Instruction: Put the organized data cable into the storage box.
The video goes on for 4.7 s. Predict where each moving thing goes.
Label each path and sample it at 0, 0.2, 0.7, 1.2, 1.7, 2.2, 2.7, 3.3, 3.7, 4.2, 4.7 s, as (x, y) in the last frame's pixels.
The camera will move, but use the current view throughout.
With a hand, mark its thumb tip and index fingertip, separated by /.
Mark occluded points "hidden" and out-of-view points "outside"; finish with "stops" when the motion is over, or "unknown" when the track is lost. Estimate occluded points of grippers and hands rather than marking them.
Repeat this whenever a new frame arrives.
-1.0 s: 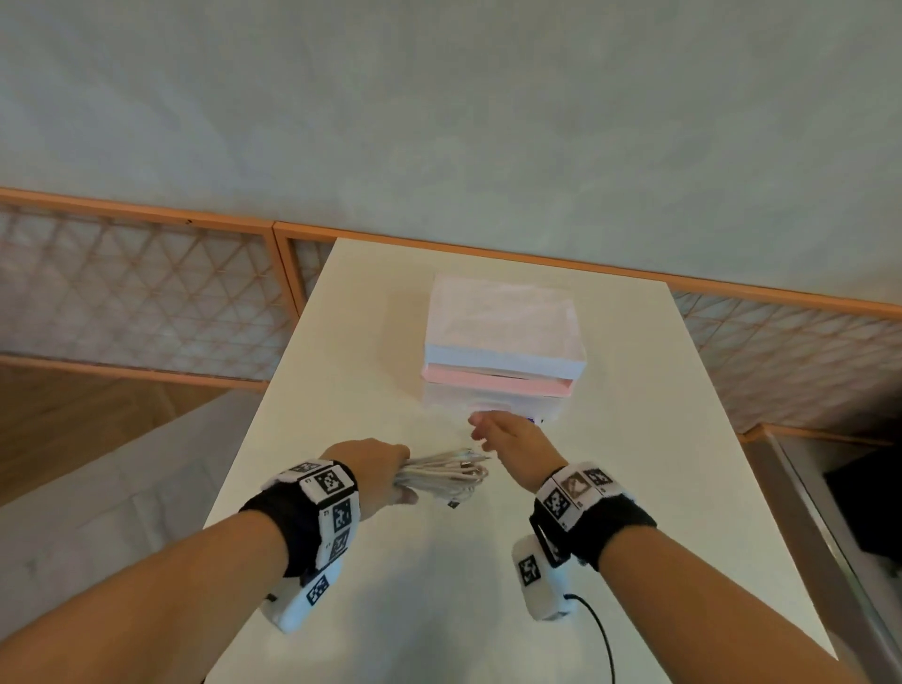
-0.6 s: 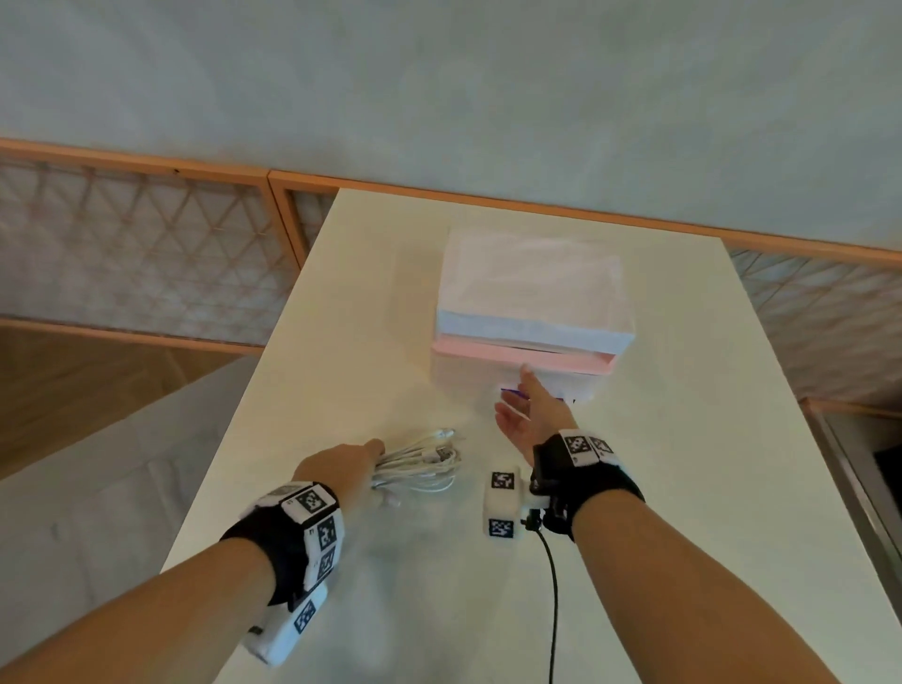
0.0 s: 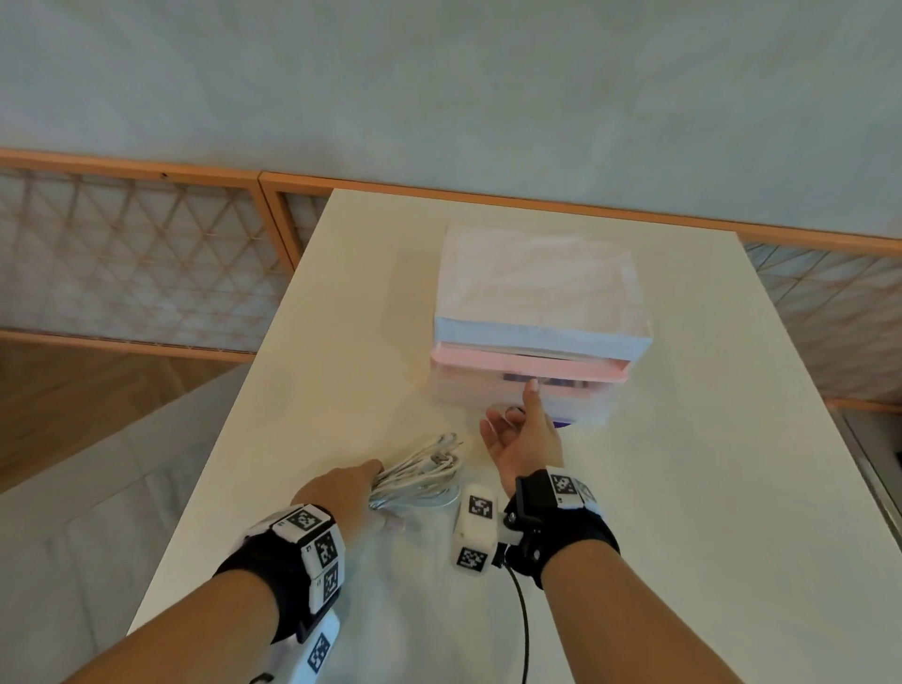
coiled white data cable: (419, 474) (416, 486) (414, 523) (501, 482) (551, 422) (535, 426) (511, 392) (528, 403) (553, 388) (553, 388) hidden
clear plastic drawer: (523, 396) (525, 411) (535, 447) (524, 447) (524, 447) (524, 447) (524, 447) (518, 440) (523, 419) (535, 390) (527, 383)
left hand: (403, 522)/(385, 492) (400, 526)/(384, 510) (394, 558)/(371, 533) (459, 488)/(440, 463) (533, 426)/(527, 392) (516, 458)/(520, 387) (475, 453)/(456, 430) (473, 469)/(446, 463) (481, 430)/(454, 429) (476, 391)/(429, 367) (460, 383)/(441, 345)
right hand: (528, 382)/(514, 404) (532, 404)/(516, 420) (536, 458)/(517, 473) (573, 430)/(586, 452) (539, 436)/(532, 408) (558, 445)/(555, 438) (525, 423)/(545, 395) (572, 443)/(550, 440) (580, 420)/(560, 418) (603, 396)/(636, 374) (584, 392)/(605, 366)

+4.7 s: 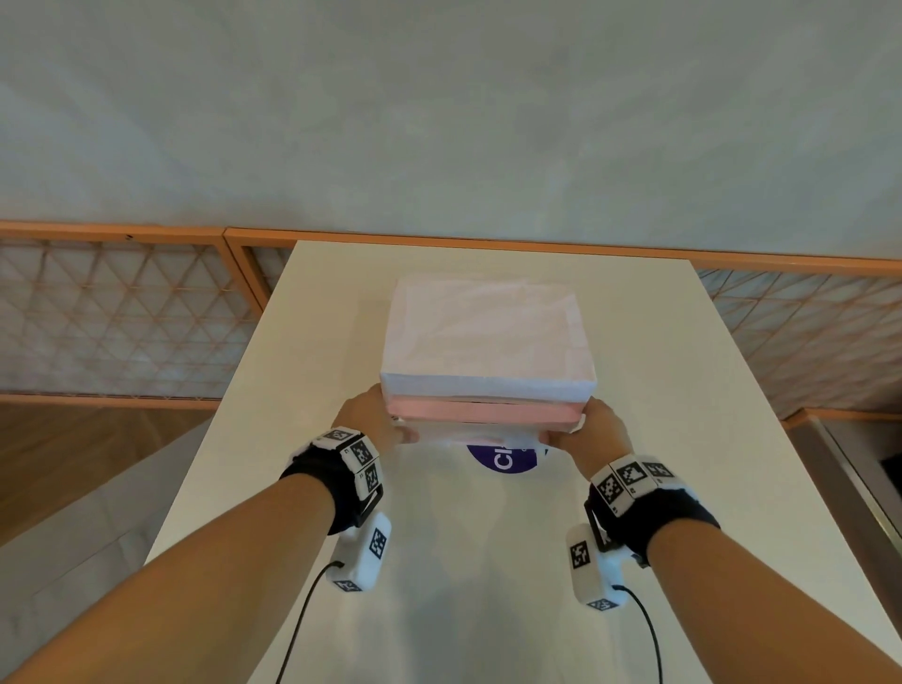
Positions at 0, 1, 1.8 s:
left hand: (417, 436)/(398, 397) (395, 432)/(402, 422) (394, 416)/(391, 397)

